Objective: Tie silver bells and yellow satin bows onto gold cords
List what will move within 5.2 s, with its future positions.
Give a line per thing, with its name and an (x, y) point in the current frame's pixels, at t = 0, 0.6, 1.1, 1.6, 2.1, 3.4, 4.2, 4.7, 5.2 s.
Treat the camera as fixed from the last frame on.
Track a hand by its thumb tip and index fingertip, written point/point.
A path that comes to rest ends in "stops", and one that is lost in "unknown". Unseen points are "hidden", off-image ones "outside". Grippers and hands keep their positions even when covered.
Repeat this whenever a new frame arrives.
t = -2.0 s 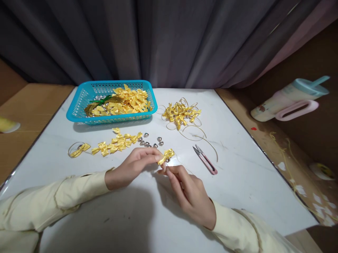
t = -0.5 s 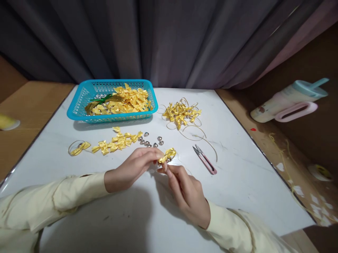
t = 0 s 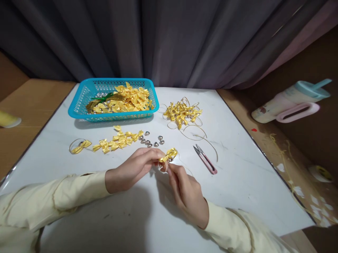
yellow satin bow with bell and gold cord loop: (168, 156) (169, 157) (170, 158) (170, 160) stops
left hand: (163, 156)/(165, 166) (164, 156)/(165, 165) (166, 158)/(167, 169) (166, 159)/(167, 170) (165, 160)/(168, 171) (165, 162)/(165, 171) (164, 164)/(164, 174) (164, 160)/(163, 170) (165, 163)/(165, 172)
right hand: (173, 174)/(165, 172) (172, 174)/(165, 172) (173, 174)/(167, 174) (173, 177)/(166, 177) (173, 176)/(166, 177) (170, 176)/(165, 184) (169, 174)/(165, 184) (168, 177)/(164, 185) (171, 181)/(165, 192)

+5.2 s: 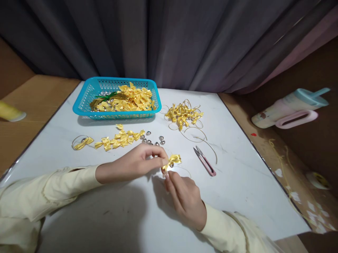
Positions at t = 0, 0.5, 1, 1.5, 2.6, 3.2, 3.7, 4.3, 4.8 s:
yellow satin bow with bell and gold cord loop: (172, 162) (173, 164) (170, 160) (164, 170) (168, 162) (166, 148) (165, 147) (164, 146) (161, 163)
left hand: (166, 161)/(166, 170) (165, 165)/(163, 174) (164, 162)/(161, 169) (162, 167)/(162, 172) (166, 161)/(163, 172) (161, 143)/(156, 156) (160, 148)/(155, 159) (160, 148)/(155, 158) (162, 158)/(157, 167)
right hand: (171, 180)/(165, 190) (173, 178)/(169, 189) (172, 169)/(171, 171) (168, 162)/(165, 160) (178, 139)/(181, 141) (163, 163)/(158, 166) (158, 156)/(152, 167) (158, 158)/(161, 173) (167, 152)/(171, 139)

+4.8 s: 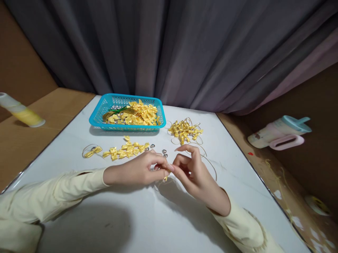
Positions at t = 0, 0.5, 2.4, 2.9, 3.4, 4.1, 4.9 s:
yellow satin bow with bell and gold cord loop: (166, 176) (170, 174) (165, 181) (164, 184) (164, 186) (165, 176) (166, 179)
left hand: (168, 170)/(162, 179) (166, 176)/(163, 182) (161, 180)/(158, 186) (163, 183)/(157, 190) (162, 184)/(156, 190) (164, 176)/(158, 181) (165, 173)/(163, 181)

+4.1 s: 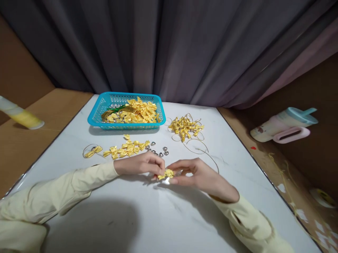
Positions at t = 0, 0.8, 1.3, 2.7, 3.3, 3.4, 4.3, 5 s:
left hand: (165, 173)/(159, 179) (166, 171)/(164, 178) (165, 169)/(164, 178) (170, 170)/(169, 182) (168, 173)/(166, 183) (168, 173)/(166, 183) (167, 171)/(164, 180) (166, 171)/(162, 178)
right hand: (170, 179)/(167, 171) (171, 178)/(167, 175) (171, 178)/(169, 176) (173, 173)/(169, 173) (172, 174)/(170, 172) (172, 174)/(170, 172) (194, 157)/(191, 153) (262, 138)/(272, 138)

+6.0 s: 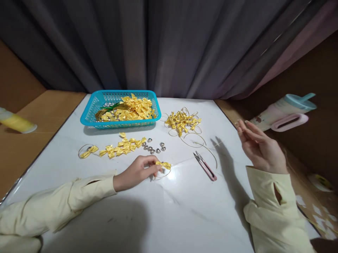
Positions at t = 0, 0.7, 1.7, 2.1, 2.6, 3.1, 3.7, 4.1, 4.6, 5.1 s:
yellow satin bow with bell and gold cord loop: (164, 165) (170, 157) (170, 155) (171, 158) (173, 158) (172, 156) (172, 156) (172, 156) (172, 156) (172, 158)
left hand: (162, 165)/(160, 173) (169, 160)/(170, 167) (169, 159)/(171, 163) (170, 162)/(173, 166) (170, 159)/(172, 164) (170, 158)/(172, 163) (170, 156)/(171, 165) (171, 160)/(172, 166) (171, 160)/(172, 166) (173, 162)/(175, 167)
right hand: (244, 132)/(248, 122) (179, 165)/(183, 167) (172, 163)/(172, 172) (172, 163)/(173, 173) (172, 163)/(173, 172) (172, 164)/(170, 172) (173, 163)/(173, 173) (173, 163)/(173, 173) (172, 165)/(170, 171) (188, 161)/(181, 147)

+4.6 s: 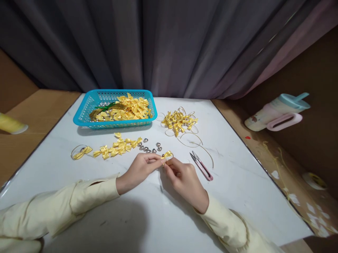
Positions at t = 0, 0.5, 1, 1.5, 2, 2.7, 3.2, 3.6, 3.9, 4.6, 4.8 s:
yellow satin bow with bell and gold cord loop: (167, 156) (167, 159) (168, 163) (167, 168) (168, 167) (167, 171) (169, 169) (166, 162) (166, 162) (163, 151) (163, 152)
needle with thin yellow thread: hidden hidden (177, 165) (174, 163) (171, 161) (171, 162) (171, 164) (169, 173) (165, 174) (169, 164) (164, 169)
left hand: (166, 160)/(167, 166) (168, 162)/(170, 168) (168, 169)/(169, 174) (165, 172)/(162, 181) (166, 171)/(164, 177) (164, 174)/(162, 182) (165, 172)/(165, 178) (164, 166)/(162, 174) (163, 165)/(161, 173) (163, 156)/(163, 163) (162, 156)/(163, 163)
right hand: (167, 165)/(165, 171) (182, 161)/(176, 147) (177, 168)/(177, 168) (163, 168)/(170, 174) (170, 157)/(176, 164) (162, 166)/(167, 174) (171, 159)/(178, 168) (169, 169)/(175, 179) (170, 177)/(166, 182) (174, 159)/(175, 155) (168, 172)/(164, 170)

